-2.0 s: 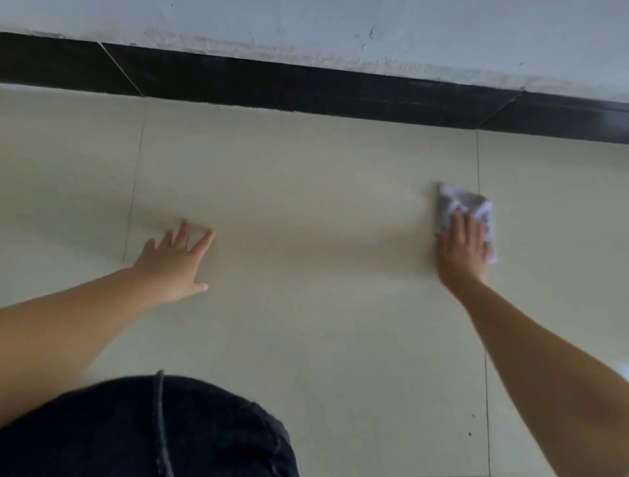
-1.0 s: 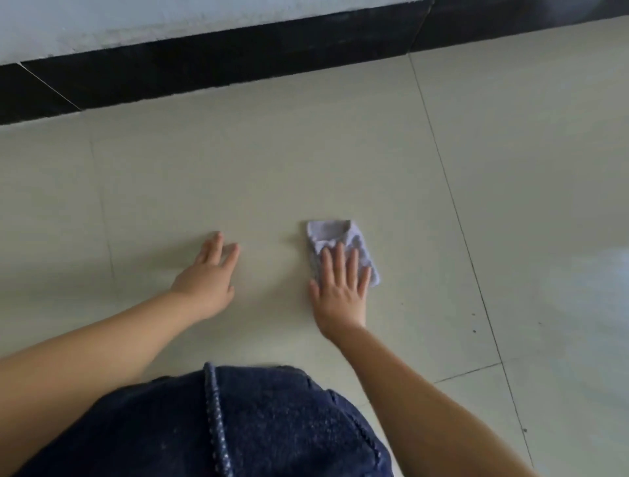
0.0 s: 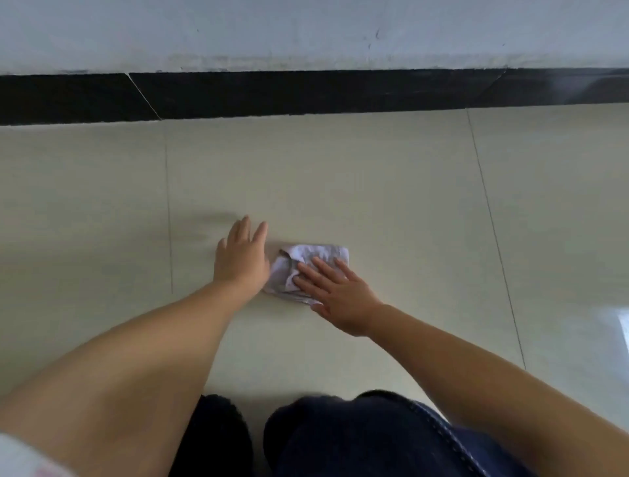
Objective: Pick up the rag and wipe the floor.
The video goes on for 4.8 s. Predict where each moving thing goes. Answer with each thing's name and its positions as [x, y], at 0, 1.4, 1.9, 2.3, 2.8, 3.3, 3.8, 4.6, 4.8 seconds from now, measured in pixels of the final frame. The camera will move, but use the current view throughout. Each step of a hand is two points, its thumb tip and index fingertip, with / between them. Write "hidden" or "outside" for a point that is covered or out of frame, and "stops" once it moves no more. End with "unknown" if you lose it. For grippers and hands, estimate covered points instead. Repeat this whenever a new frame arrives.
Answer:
light purple-gray rag: [309, 270] [376, 205] [539, 148] [424, 177] [579, 159] [610, 201] [479, 285] [559, 218] [628, 207]
left hand: [260, 252]/[261, 218] [367, 240]/[348, 205] [399, 290]/[371, 256] [430, 280]/[414, 247] [449, 267]/[437, 237] [441, 270]/[435, 238] [438, 270]/[430, 237] [456, 263]/[449, 237] [462, 266]/[449, 240]
right hand: [315, 303]/[306, 281] [368, 238]/[356, 209] [519, 158]/[527, 136] [421, 205]/[408, 179] [542, 173]/[561, 153] [582, 213]/[597, 193] [487, 315]/[470, 289] [544, 246]/[541, 219] [593, 209]/[604, 194]

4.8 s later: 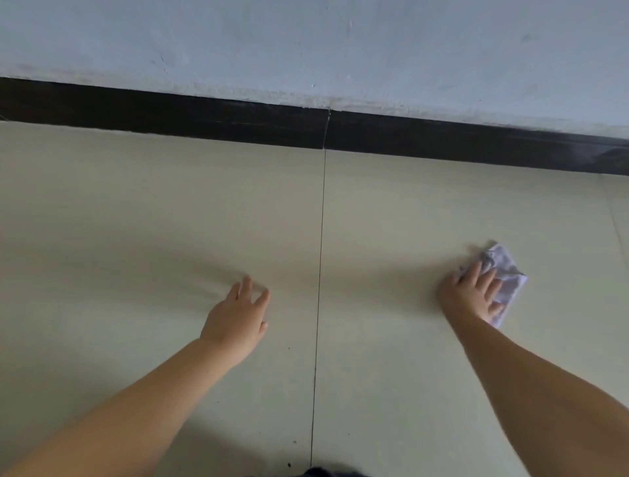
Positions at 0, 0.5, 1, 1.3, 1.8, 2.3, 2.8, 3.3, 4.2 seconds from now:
light purple-gray rag: [494, 279] [371, 205] [268, 226] [373, 189] [471, 210] [445, 241] [352, 302] [335, 368] [576, 337]
left hand: [267, 313]/[269, 281] [269, 315]/[272, 279] [269, 320]/[271, 281] [281, 289]/[277, 265] [303, 288]/[319, 251] [297, 288]/[319, 250] [298, 281]/[319, 255] [316, 257]/[329, 220] [390, 309]/[385, 267]
right hand: [455, 275]/[476, 261] [361, 229]/[357, 205] [258, 256]/[250, 231] [359, 211]/[357, 186] [446, 228]/[454, 207] [408, 261]/[423, 240] [344, 348]/[335, 323] [345, 428]/[330, 394] [536, 343]/[546, 324]

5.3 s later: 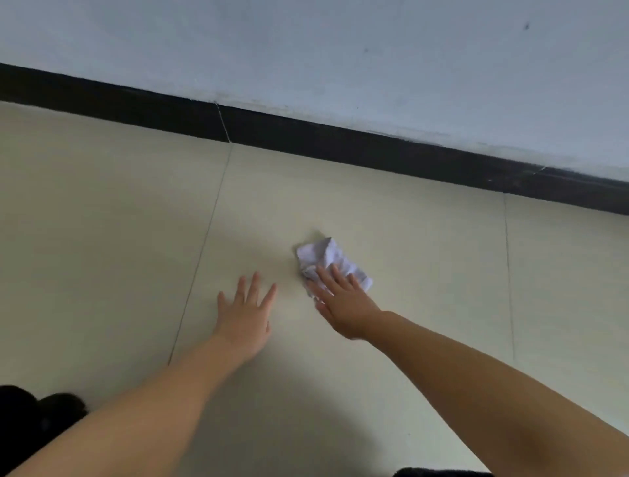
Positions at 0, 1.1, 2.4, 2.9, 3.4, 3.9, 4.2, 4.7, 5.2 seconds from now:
light purple-gray rag: [329, 268] [441, 216] [324, 307] [482, 335] [479, 364] [443, 308] [546, 327] [542, 327] [540, 320]
left hand: [269, 319]/[274, 280] [312, 360]/[278, 307] [282, 304]/[273, 284] [283, 307]/[268, 310] [361, 330]/[353, 304] [399, 349]/[408, 309] [407, 348]/[414, 310] [449, 368]/[409, 308] [418, 359]/[405, 312]
right hand: [318, 300]/[314, 274] [420, 230]/[425, 207] [314, 355]/[308, 328] [445, 339]/[463, 317] [466, 397]/[467, 362] [439, 346]/[426, 326] [534, 350]/[526, 324] [514, 353]/[519, 322] [515, 346]/[518, 329]

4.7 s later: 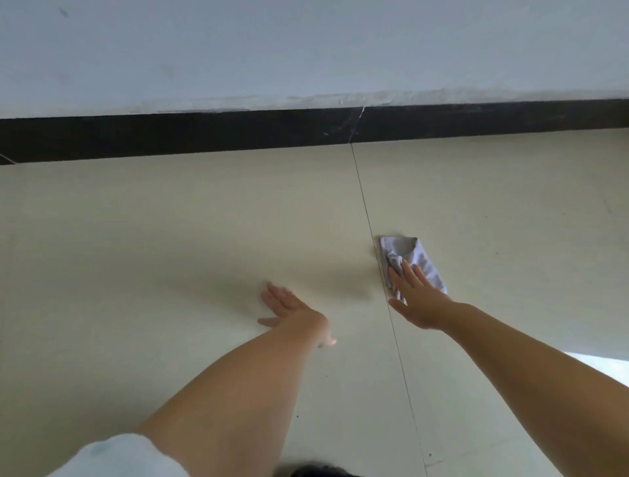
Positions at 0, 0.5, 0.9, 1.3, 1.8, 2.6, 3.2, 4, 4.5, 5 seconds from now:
light purple-gray rag: [409, 266] [405, 259] [361, 338] [348, 164] [391, 374] [395, 303] [422, 185] [434, 161] [438, 358] [358, 364]
left hand: [330, 335]/[281, 288] [302, 336]/[281, 293] [306, 330]/[282, 284] [315, 344]/[280, 285] [313, 345]/[279, 286] [355, 299]/[335, 262] [357, 305]/[334, 263] [356, 308]/[332, 264] [354, 307]/[332, 263] [322, 302]/[323, 270]
right hand: [389, 299]/[392, 267] [386, 292]/[392, 274] [396, 390]/[377, 367] [345, 190]/[334, 168] [431, 394]/[401, 388] [422, 332]/[397, 319] [398, 206]/[400, 186] [424, 184]/[419, 163] [460, 383]/[437, 371] [379, 400]/[354, 378]

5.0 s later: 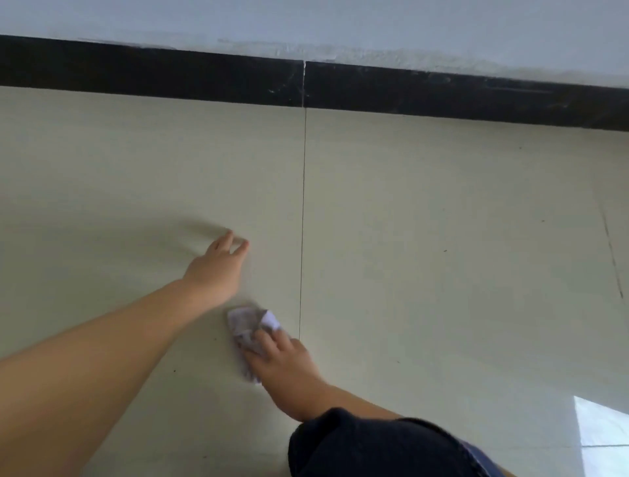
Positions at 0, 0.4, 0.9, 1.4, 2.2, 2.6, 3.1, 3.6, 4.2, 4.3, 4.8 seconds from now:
light purple-gray rag: [255, 336] [405, 330] [341, 211] [307, 166] hidden hidden hidden hidden hidden hidden hidden
left hand: [232, 266]/[246, 235] [225, 299]/[237, 265] [230, 220]/[229, 227] [89, 142]/[106, 164] unknown
right hand: [265, 376]/[248, 349] [400, 355]/[393, 329] [357, 220]/[345, 207] [331, 168]/[328, 161] unknown

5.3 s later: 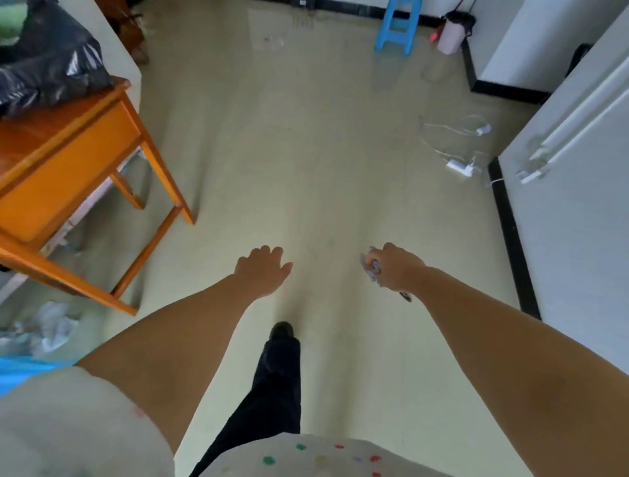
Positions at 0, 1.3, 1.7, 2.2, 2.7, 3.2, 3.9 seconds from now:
light purple-gray rag: [371, 267] [408, 46] [424, 13] outside outside outside outside
left hand: [289, 262]/[279, 252] [372, 31]/[366, 35] outside/[387, 2] outside outside outside outside
right hand: [377, 273]/[371, 268] [409, 45]/[408, 46] [425, 11]/[425, 13] outside outside outside outside

